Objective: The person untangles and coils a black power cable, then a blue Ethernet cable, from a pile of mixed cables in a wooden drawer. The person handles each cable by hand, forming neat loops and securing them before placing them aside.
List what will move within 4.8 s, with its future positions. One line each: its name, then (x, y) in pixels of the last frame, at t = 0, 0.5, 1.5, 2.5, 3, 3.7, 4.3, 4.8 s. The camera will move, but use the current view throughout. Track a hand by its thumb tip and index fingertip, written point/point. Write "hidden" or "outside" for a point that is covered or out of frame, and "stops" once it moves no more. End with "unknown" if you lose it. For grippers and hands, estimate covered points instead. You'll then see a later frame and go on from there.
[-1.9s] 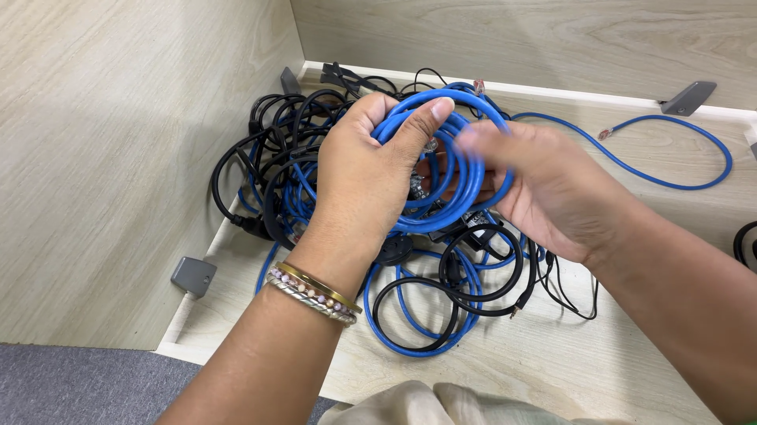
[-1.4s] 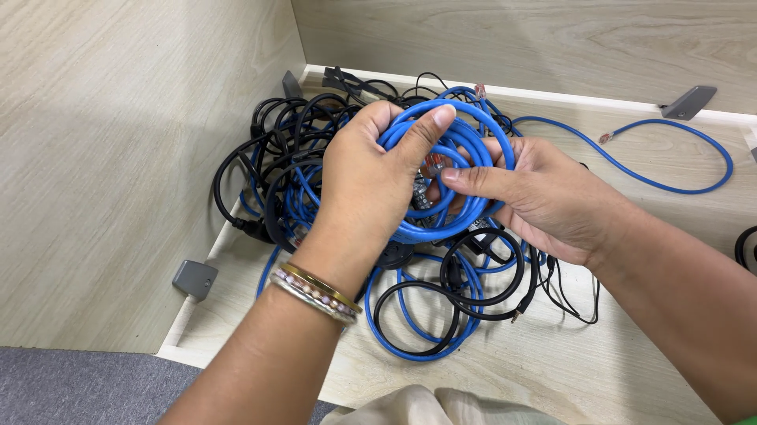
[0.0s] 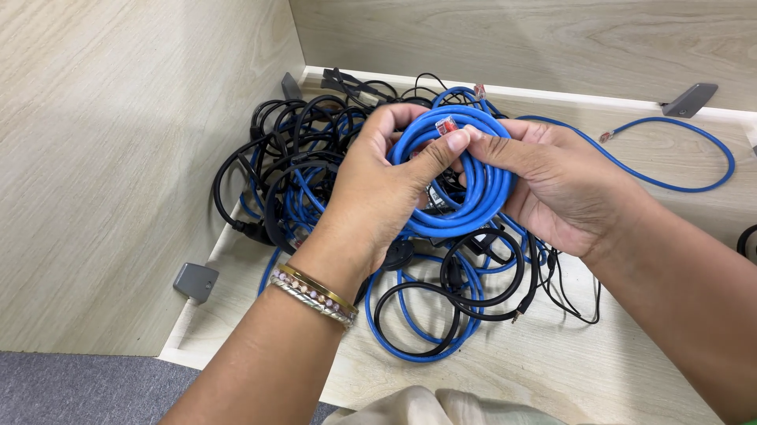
coiled blue Ethernet cable: (450, 172) (453, 174) (453, 166) (440, 167) (458, 206) (424, 150) (416, 150) (434, 190)
left hand: (462, 134)/(444, 123) (450, 132)/(449, 107) (462, 149)/(451, 118) (403, 128)/(387, 114) (478, 179)/(453, 159) (419, 117)/(404, 123) (390, 113)/(401, 131) (453, 158)/(435, 173)
right hand: (479, 131)/(456, 142) (470, 130)/(450, 141) (474, 128)/(450, 127) (463, 133)/(441, 157) (456, 180)/(446, 172) (462, 174)/(438, 156) (437, 158)/(420, 150) (455, 161)/(442, 172)

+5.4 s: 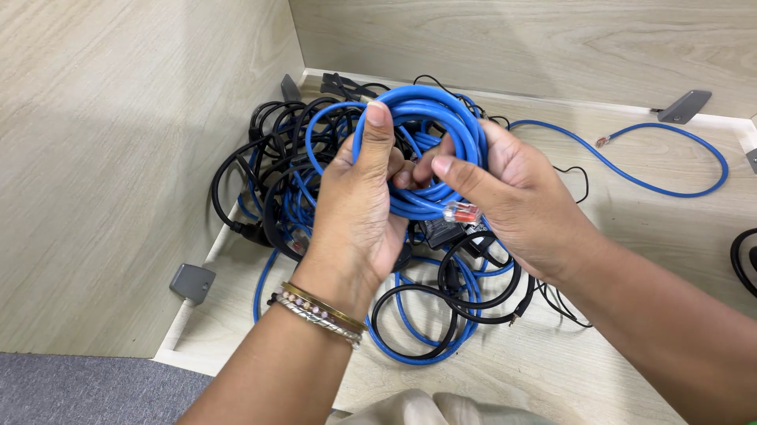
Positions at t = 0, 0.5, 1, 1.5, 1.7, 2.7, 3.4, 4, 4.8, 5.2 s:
coiled blue Ethernet cable: (420, 152) (421, 145) (434, 199) (440, 221) (438, 219) (446, 166) (432, 196) (409, 137) (429, 191) (428, 155)
left hand: (371, 106)/(383, 152) (349, 106)/(381, 153) (465, 127)/(447, 172) (449, 128)/(449, 188) (451, 139)/(441, 188) (373, 131)/(398, 112) (433, 113)/(425, 174) (317, 80)/(371, 131) (457, 162)/(425, 170) (418, 102)/(416, 132)
right hand: (442, 164)/(434, 159) (439, 174)/(436, 137) (463, 144)/(447, 168) (444, 168)/(440, 192) (432, 185)/(434, 196) (449, 147)/(447, 167) (423, 192)/(428, 191) (428, 173)/(419, 156) (442, 182)/(441, 197) (439, 183)/(437, 165)

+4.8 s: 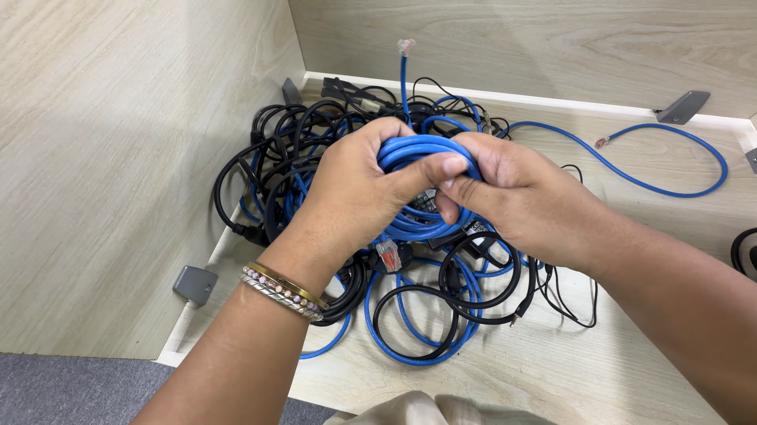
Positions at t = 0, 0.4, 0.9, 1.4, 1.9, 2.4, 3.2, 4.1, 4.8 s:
coiled blue Ethernet cable: (427, 189) (426, 153) (428, 149) (434, 191) (420, 166) (445, 179) (446, 172) (448, 176) (439, 205)
left hand: (455, 160)/(423, 169) (416, 100)/(414, 130) (359, 100)/(396, 144) (438, 112)/(431, 161) (358, 88)/(371, 143) (398, 117)/(417, 152) (404, 106)/(415, 136) (436, 138)/(433, 141) (441, 132)/(422, 180)
right hand: (440, 180)/(439, 195) (437, 181)/(436, 163) (454, 139)/(442, 149) (441, 149)/(446, 170) (444, 171)/(425, 149) (458, 139)/(450, 156) (429, 171)/(433, 152) (462, 135)/(448, 143) (435, 158)/(423, 156)

